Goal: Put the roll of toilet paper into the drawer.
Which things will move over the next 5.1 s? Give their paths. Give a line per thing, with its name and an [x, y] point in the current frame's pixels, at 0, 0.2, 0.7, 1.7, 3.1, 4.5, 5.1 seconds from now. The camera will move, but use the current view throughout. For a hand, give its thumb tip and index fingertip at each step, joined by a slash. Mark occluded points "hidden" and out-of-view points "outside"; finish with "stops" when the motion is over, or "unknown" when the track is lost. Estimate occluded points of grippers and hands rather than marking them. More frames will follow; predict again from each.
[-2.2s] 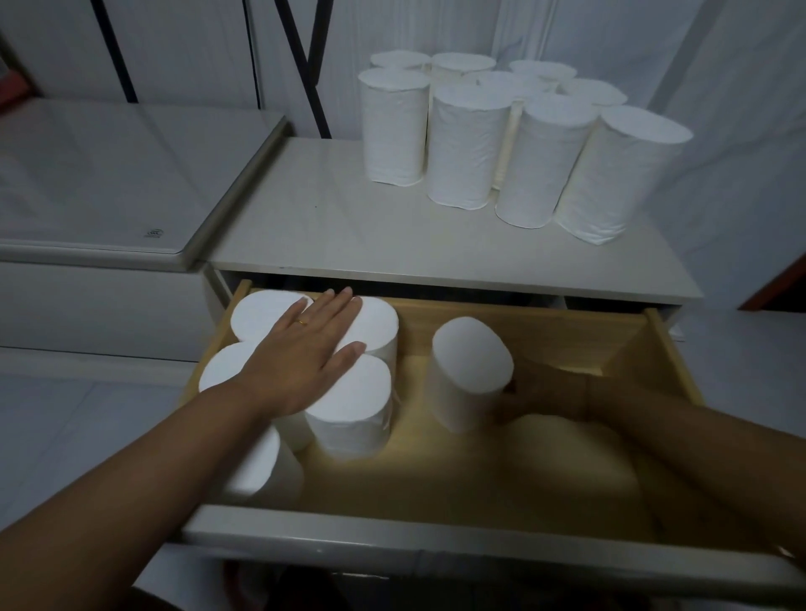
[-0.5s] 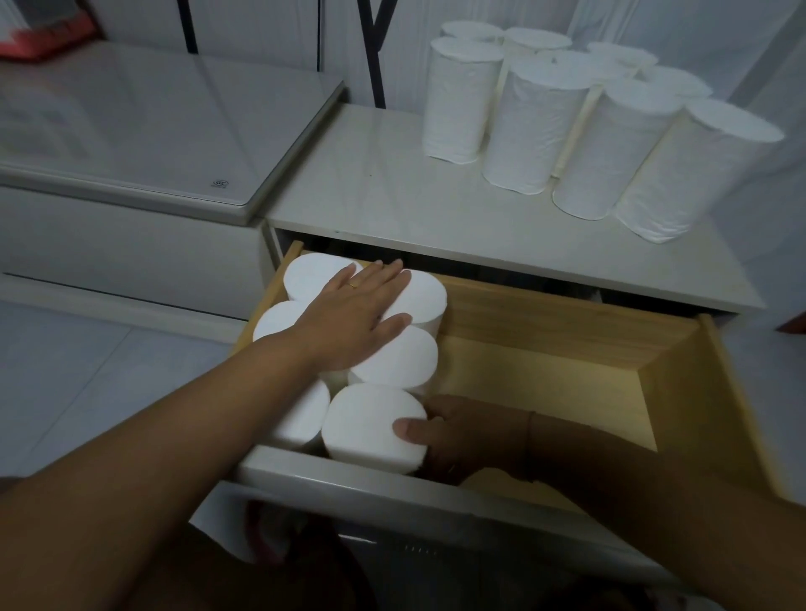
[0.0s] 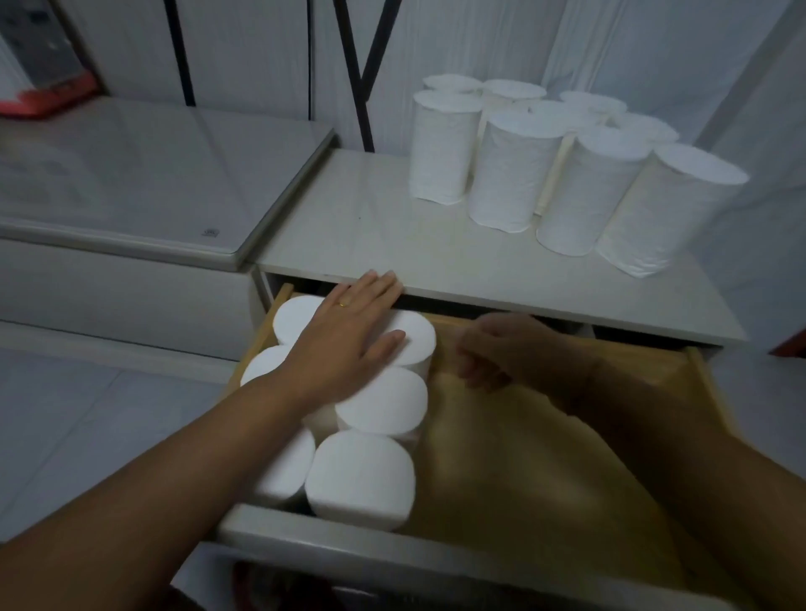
white toilet paper roll: [443, 147] [443, 147] [443, 147] [422, 163] [489, 271] [493, 397] [475, 385]
left hand: [402, 327]/[402, 278] [390, 308]/[386, 262] [390, 286]/[381, 244] [392, 288]/[382, 247] [417, 318]/[407, 262] [439, 359]/[445, 309] [440, 359]/[445, 309]
right hand: [452, 330]/[456, 362] [456, 238]/[468, 232] [402, 166]/[472, 149] [400, 187]/[446, 161] [465, 313]/[487, 226] [504, 423]/[493, 336] [480, 406]/[481, 331]

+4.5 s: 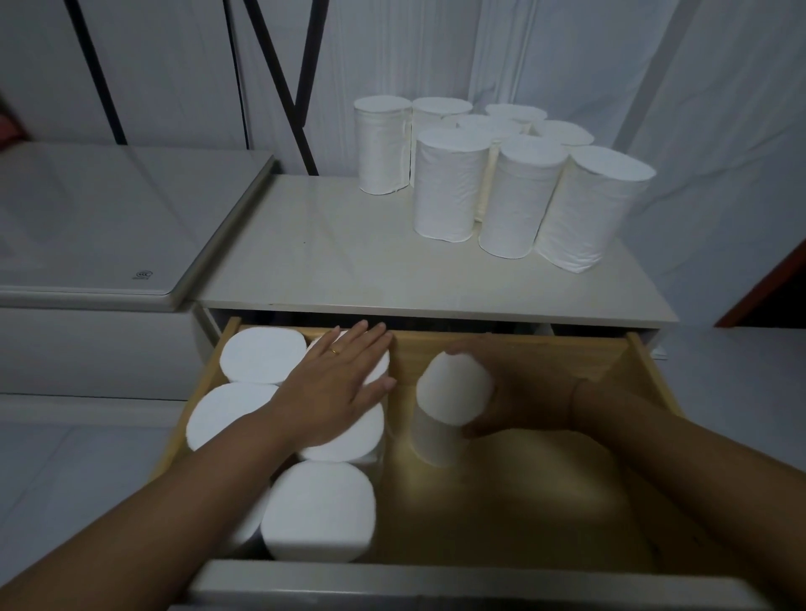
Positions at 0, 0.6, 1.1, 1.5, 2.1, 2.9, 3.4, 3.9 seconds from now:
white toilet paper roll: [450, 406] [433, 395] [423, 380] [435, 370] stops
white toilet paper roll: [521, 198] [521, 198] [521, 198] [521, 198] [503, 198] [516, 237] [537, 384] [514, 395]
left hand: [390, 375]/[394, 324] [391, 375]/[394, 324] [391, 376]/[396, 326] [411, 347]/[414, 297] [422, 341]/[415, 287] [423, 343]/[414, 290] [423, 346]/[413, 293] [433, 372]/[433, 317]
right hand: [462, 431]/[444, 345] [439, 416]/[432, 341] [425, 401]/[442, 340] [459, 276]/[493, 235] [481, 226]/[536, 201] [486, 263]/[535, 206] [521, 439]/[526, 342] [501, 442]/[510, 365]

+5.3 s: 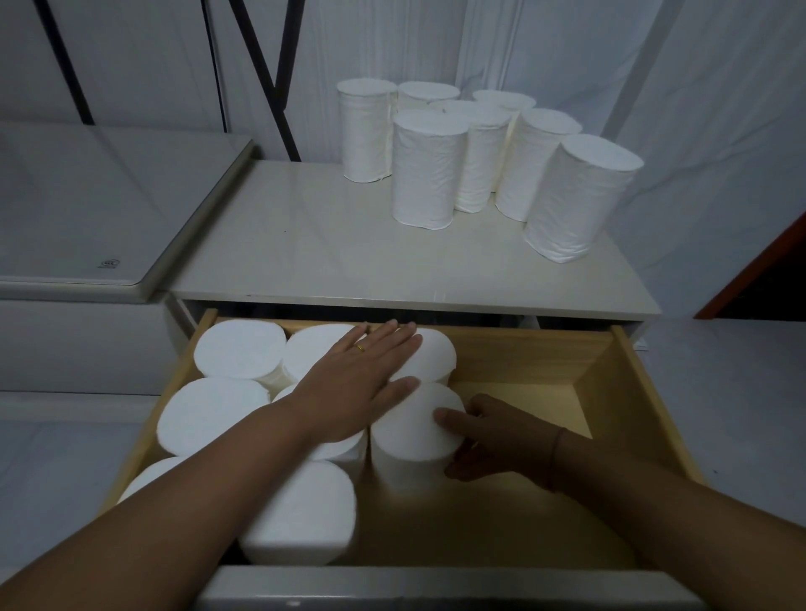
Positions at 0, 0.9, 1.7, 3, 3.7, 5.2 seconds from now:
white toilet paper roll: [427, 169] [427, 169] [407, 171] [418, 212] [534, 361] [516, 465]
left hand: [414, 375]/[424, 327] [408, 341]/[403, 289] [400, 335]/[384, 275] [399, 335]/[386, 278] [442, 395]/[446, 334] [435, 385]/[438, 330]
right hand: [433, 409]/[444, 415] [472, 247]/[493, 231] [400, 195]/[438, 181] [407, 234]/[432, 168] [518, 412]/[527, 301] [511, 428]/[502, 417]

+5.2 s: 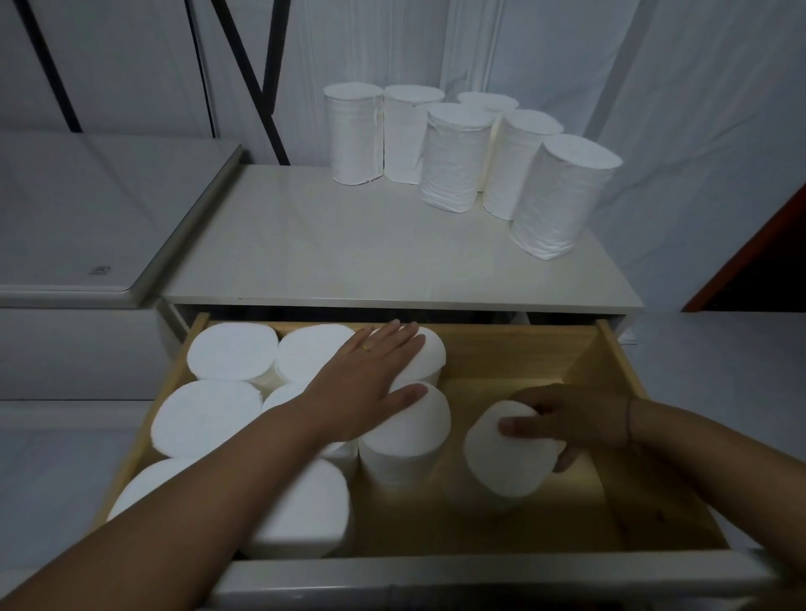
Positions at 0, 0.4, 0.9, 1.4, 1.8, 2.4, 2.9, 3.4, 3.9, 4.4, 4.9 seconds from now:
white toilet paper roll: [504, 456] [468, 504] [404, 508] stops
white toilet paper roll: [563, 196] [563, 196] [563, 196] [563, 196] [563, 194] [544, 206] [526, 227] [522, 261] [510, 362] [501, 383] [492, 367]
left hand: [424, 382]/[427, 328] [424, 382]/[425, 327] [423, 382]/[424, 326] [413, 356]/[414, 306] [401, 345]/[396, 289] [403, 346]/[396, 290] [404, 348]/[396, 292] [428, 383]/[434, 328] [429, 383]/[435, 328] [429, 384]/[434, 330] [465, 379]/[468, 326]
right hand: [499, 421]/[491, 411] [462, 467]/[462, 481] [413, 475]/[419, 488] [437, 402]/[451, 424] [541, 224]/[593, 206] [515, 230]/[562, 204] [501, 251]/[549, 213] [511, 282]/[545, 214] [510, 391]/[520, 317] [512, 406]/[517, 352] [498, 357]/[502, 370]

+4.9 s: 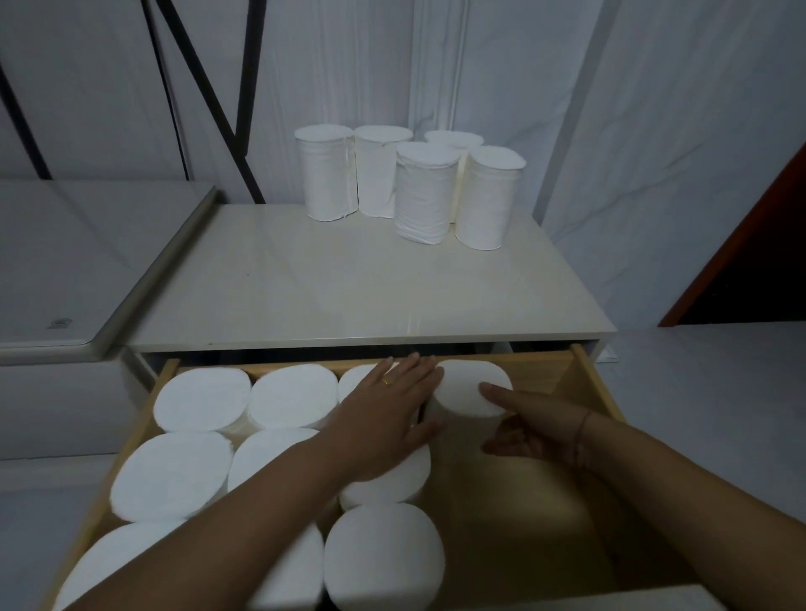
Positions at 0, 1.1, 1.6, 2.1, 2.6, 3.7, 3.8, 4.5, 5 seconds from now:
white toilet paper roll: [326, 171] [326, 171] [326, 171] [320, 170] [321, 172] [416, 302] [426, 311] [517, 404] [603, 392]
left hand: [443, 415]/[445, 359] [358, 328]/[340, 284] [334, 316]/[314, 282] [327, 311]/[314, 281] [328, 311]/[315, 286] [402, 332]/[386, 285] [409, 336]/[398, 292] [431, 382]/[439, 351] [439, 419]/[440, 368]
right hand: [477, 389]/[482, 402] [405, 270]/[421, 249] [316, 194]/[365, 174] [295, 190]/[349, 169] [294, 194]/[345, 167] [378, 349]/[431, 272] [391, 363]/[439, 277] [496, 439]/[534, 322] [601, 410]/[635, 323]

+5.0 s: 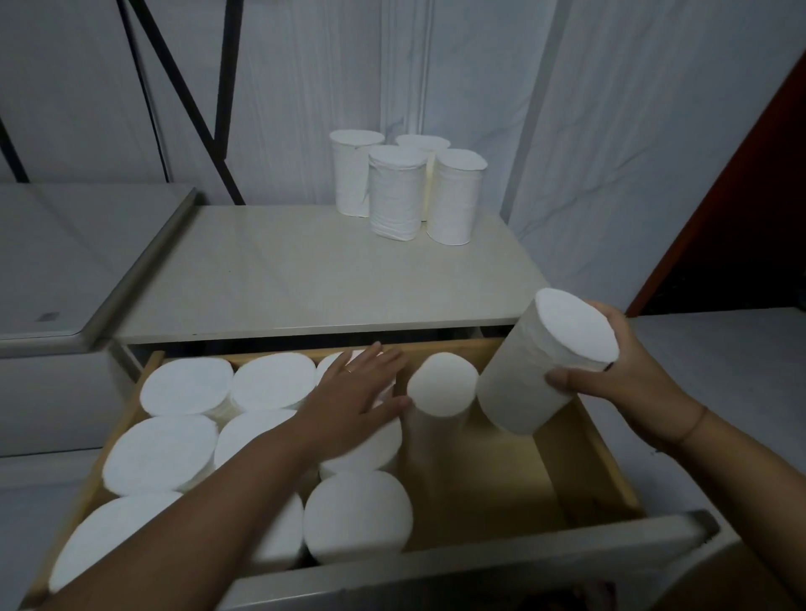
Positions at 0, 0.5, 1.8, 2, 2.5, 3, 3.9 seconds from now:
white toilet paper roll: [545, 360] [510, 399] [443, 447] [442, 446] [447, 443] [438, 444] [437, 440]
left hand: [408, 394]/[410, 351] [458, 417]/[458, 358] [406, 385]/[451, 359] [407, 379]/[432, 356] [429, 401]/[430, 352] [426, 389]/[431, 354] [427, 389]/[427, 345]
right hand: [545, 377]/[574, 302] [499, 420]/[517, 341] [462, 436]/[470, 486] [467, 429]/[470, 433] [470, 468]/[459, 436] [447, 472]/[438, 391] [442, 468]/[448, 365]

